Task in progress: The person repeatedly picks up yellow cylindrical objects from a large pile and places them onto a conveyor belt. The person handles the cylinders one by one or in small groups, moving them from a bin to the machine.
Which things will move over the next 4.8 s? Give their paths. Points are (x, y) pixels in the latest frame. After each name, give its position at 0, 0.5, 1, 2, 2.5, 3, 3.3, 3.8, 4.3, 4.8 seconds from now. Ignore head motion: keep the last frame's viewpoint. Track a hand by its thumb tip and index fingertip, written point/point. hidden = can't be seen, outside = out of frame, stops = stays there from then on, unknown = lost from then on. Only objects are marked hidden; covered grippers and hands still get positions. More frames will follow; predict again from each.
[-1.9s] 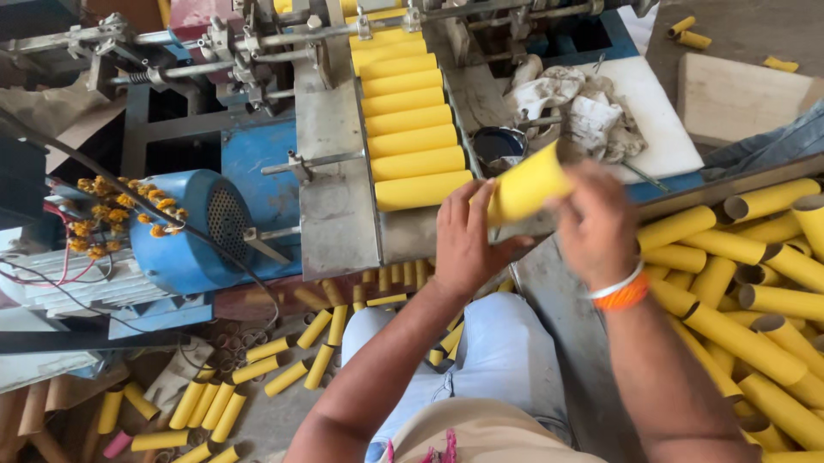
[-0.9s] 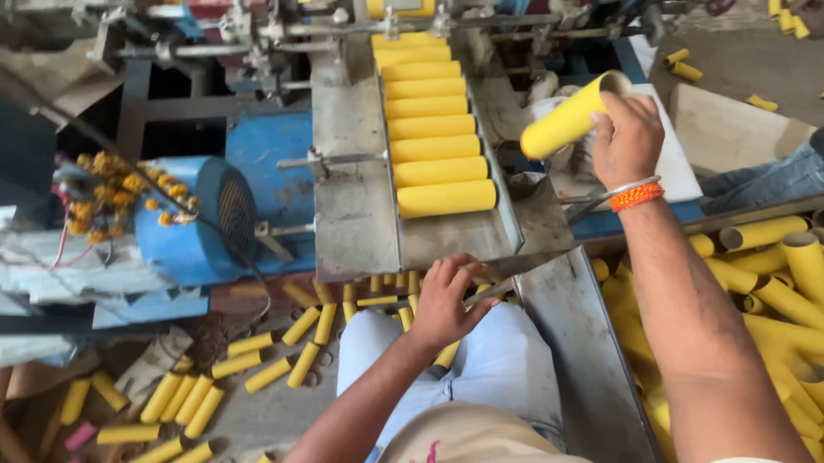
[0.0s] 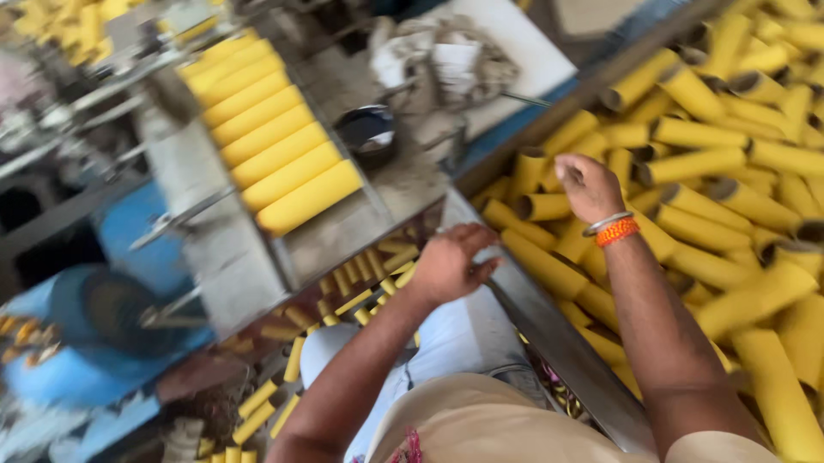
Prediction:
yellow cardboard tube: hidden hidden (541, 229) (335, 201) (300, 144) stops
pair of yellow cardboard tubes: hidden hidden (602, 181) (450, 199) (356, 210) (337, 201) (315, 170) stops
pair of yellow cardboard tubes: hidden hidden hidden hidden hidden hidden (582, 145) (582, 145) (543, 172) (518, 143)
left hand: (495, 264)/(494, 243) (506, 229)/(510, 217) (536, 215)/(551, 200) (289, 231)/(255, 212) (321, 261)/(285, 229) (351, 236)/(324, 196) (489, 216)/(482, 182) (544, 227)/(535, 195) (546, 219)/(534, 195) (483, 238)/(448, 203)
right hand: (555, 170)/(557, 163) (539, 194)/(533, 161) (636, 179)/(639, 152) (512, 179)/(518, 146) (406, 175)/(406, 153) (518, 177)/(518, 160) (590, 210)/(602, 195) (583, 145)/(609, 120) (556, 160)/(556, 147) (585, 121)/(590, 111)

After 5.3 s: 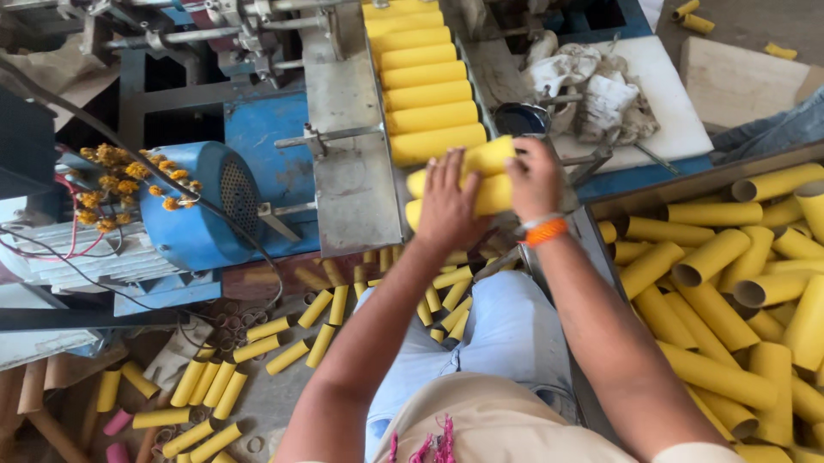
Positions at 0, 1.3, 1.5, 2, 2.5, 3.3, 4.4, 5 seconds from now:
pair of yellow cardboard tubes: (461, 184) (423, 95) stops
pair of yellow cardboard tubes: hidden hidden hidden (713, 211) (531, 220) (437, 180) (432, 136) (432, 136)
pair of yellow cardboard tubes: hidden hidden hidden hidden hidden hidden (631, 272) (604, 226)
left hand: (488, 220)/(475, 173) (627, 214)/(634, 205) (626, 217)/(634, 207) (643, 228)/(631, 189) (530, 273)/(528, 223) (439, 218)/(430, 177) (648, 274)/(653, 243) (578, 290)/(567, 224)
right hand: (508, 160)/(513, 140) (584, 251)/(579, 236) (581, 234)/(584, 218) (760, 206)/(771, 185) (592, 204)/(596, 178) (556, 176)/(562, 167) (662, 266)/(645, 250) (653, 226)/(651, 209)

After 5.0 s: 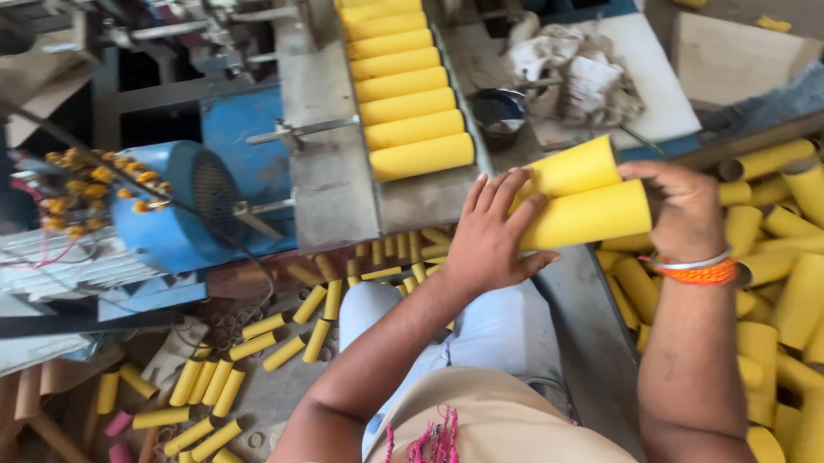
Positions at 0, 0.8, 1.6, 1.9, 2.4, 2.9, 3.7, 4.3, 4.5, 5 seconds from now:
pair of yellow cardboard tubes: (577, 194) (417, 176) (417, 134) stops
yellow cardboard tube: hidden hidden hidden hidden (698, 220) (429, 203) (403, 139) stops
pair of yellow cardboard tubes: hidden hidden hidden hidden hidden hidden hidden (673, 270) (658, 261) (590, 180)
left hand: (555, 259)/(541, 194) (439, 202)/(417, 168) (616, 246)/(612, 228) (611, 237)/(610, 225) (647, 272)/(661, 202) (454, 225)/(465, 181) (609, 243)/(613, 213) (619, 245)/(619, 228) (627, 254)/(633, 224) (550, 258)/(528, 206)
right hand: (627, 192)/(624, 175) (483, 158)/(476, 146) (607, 271)/(609, 252) (544, 257)/(544, 243) (670, 241)/(721, 196) (602, 274)/(621, 252) (610, 314)/(618, 276) (712, 275)/(729, 283) (694, 258)/(716, 258) (664, 186)/(663, 173)

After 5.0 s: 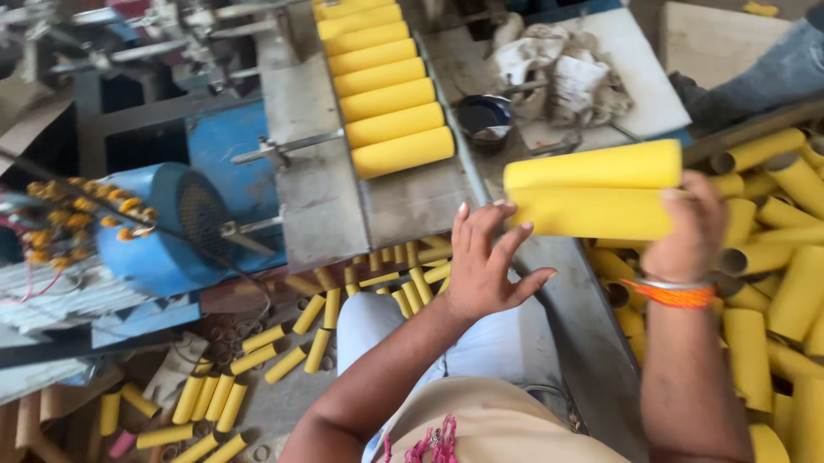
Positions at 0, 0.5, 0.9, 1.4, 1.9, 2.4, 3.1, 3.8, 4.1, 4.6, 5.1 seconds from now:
pair of yellow cardboard tubes: (592, 190) (412, 193) (407, 160) stops
pair of yellow cardboard tubes: hidden hidden hidden hidden (651, 258) (526, 196) (407, 193) (404, 155) stops
pair of yellow cardboard tubes: hidden hidden hidden hidden hidden hidden hidden (694, 216) (661, 224) (654, 240) (624, 206)
left hand: (554, 271)/(530, 221) (433, 226)/(417, 180) (544, 245)/(539, 197) (599, 258)/(593, 242) (614, 250)/(613, 223) (516, 277)/(491, 227) (411, 222)/(417, 188) (627, 264)/(626, 254) (621, 265)/(614, 258) (627, 257)/(630, 249) (548, 301)/(533, 273)
right hand: (669, 194)/(667, 181) (479, 162)/(489, 151) (687, 239)/(706, 233) (567, 244)/(565, 230) (690, 249)/(691, 235) (596, 179)/(597, 163) (454, 171)/(461, 160) (644, 287)/(668, 267) (643, 236)/(681, 217) (666, 241)/(674, 232) (699, 204)/(710, 196)

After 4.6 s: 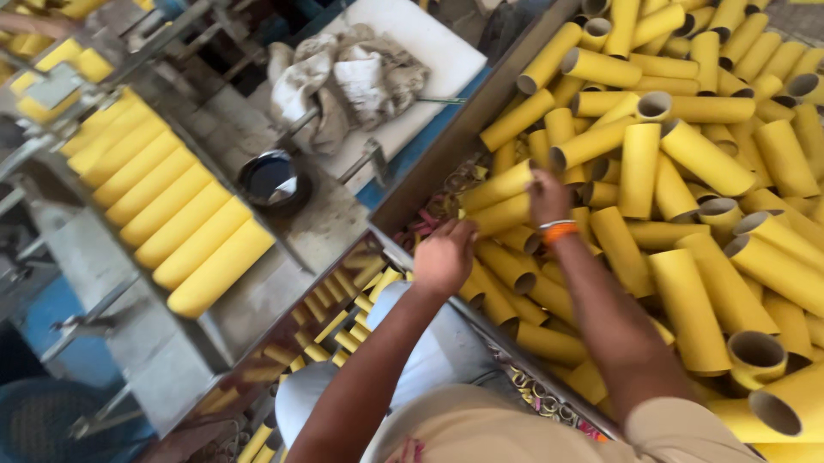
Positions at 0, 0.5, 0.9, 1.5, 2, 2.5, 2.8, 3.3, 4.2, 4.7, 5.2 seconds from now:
pair of yellow cardboard tubes: (500, 201) (395, 232) (238, 310) (232, 292) (215, 265) stops
yellow cardboard tube: hidden hidden hidden hidden hidden hidden hidden (551, 231) (243, 300) (249, 134) (243, 122)
left hand: (475, 236)/(475, 227) (399, 337)/(366, 322) (303, 317)/(253, 293) (283, 314)/(256, 288) (505, 267)/(497, 235) (498, 269)/(488, 245) (497, 267)/(487, 251) (472, 301)/(464, 272) (279, 319)/(208, 300) (335, 347)/(299, 315) (348, 362)/(320, 327)
right hand: (530, 180)/(532, 169) (483, 178)/(487, 167) (289, 230)/(276, 212) (431, 221)/(427, 202) (560, 281)/(563, 251) (535, 261)/(521, 228) (541, 270)/(543, 247) (607, 191)/(584, 183) (264, 316)/(247, 260) (235, 131)/(223, 64) (239, 124)/(226, 55)

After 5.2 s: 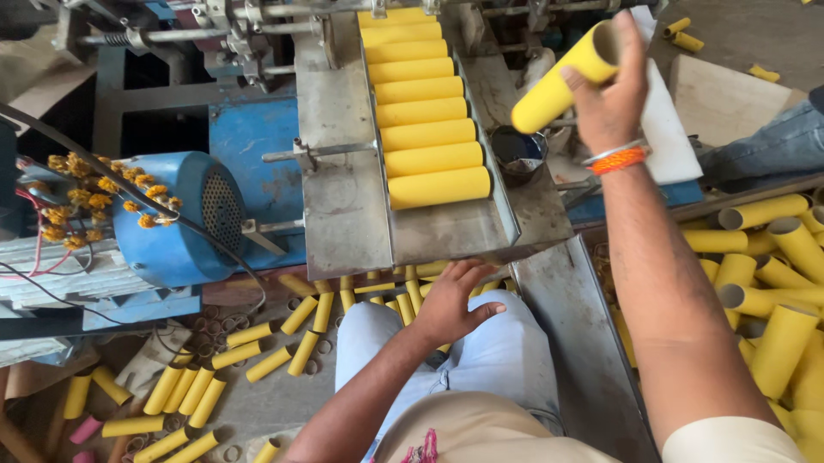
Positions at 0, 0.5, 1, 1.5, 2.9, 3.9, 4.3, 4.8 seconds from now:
yellow cardboard tube: (566, 78) (484, 176) (424, 208) (430, 177) (430, 177) hidden hidden hidden
pair of yellow cardboard tubes: hidden hidden hidden hidden (437, 206) (492, 182) stops
pair of yellow cardboard tubes: hidden hidden hidden hidden hidden (771, 328) (749, 309) (740, 303)
left hand: (503, 311)/(493, 269) (495, 192)/(499, 142) (479, 226)/(480, 192) (654, 313)/(659, 294) (443, 240)/(432, 195) (640, 336)/(651, 302) (648, 330)/(657, 299) (668, 324)/(673, 290)
right hand: (560, 78)/(614, 24) (510, 176)/(545, 136) (645, 297)/(653, 285) (691, 282)/(717, 313) (518, 205)/(515, 189) (754, 337)/(821, 364) (781, 340)/outside (777, 311)/(784, 307)

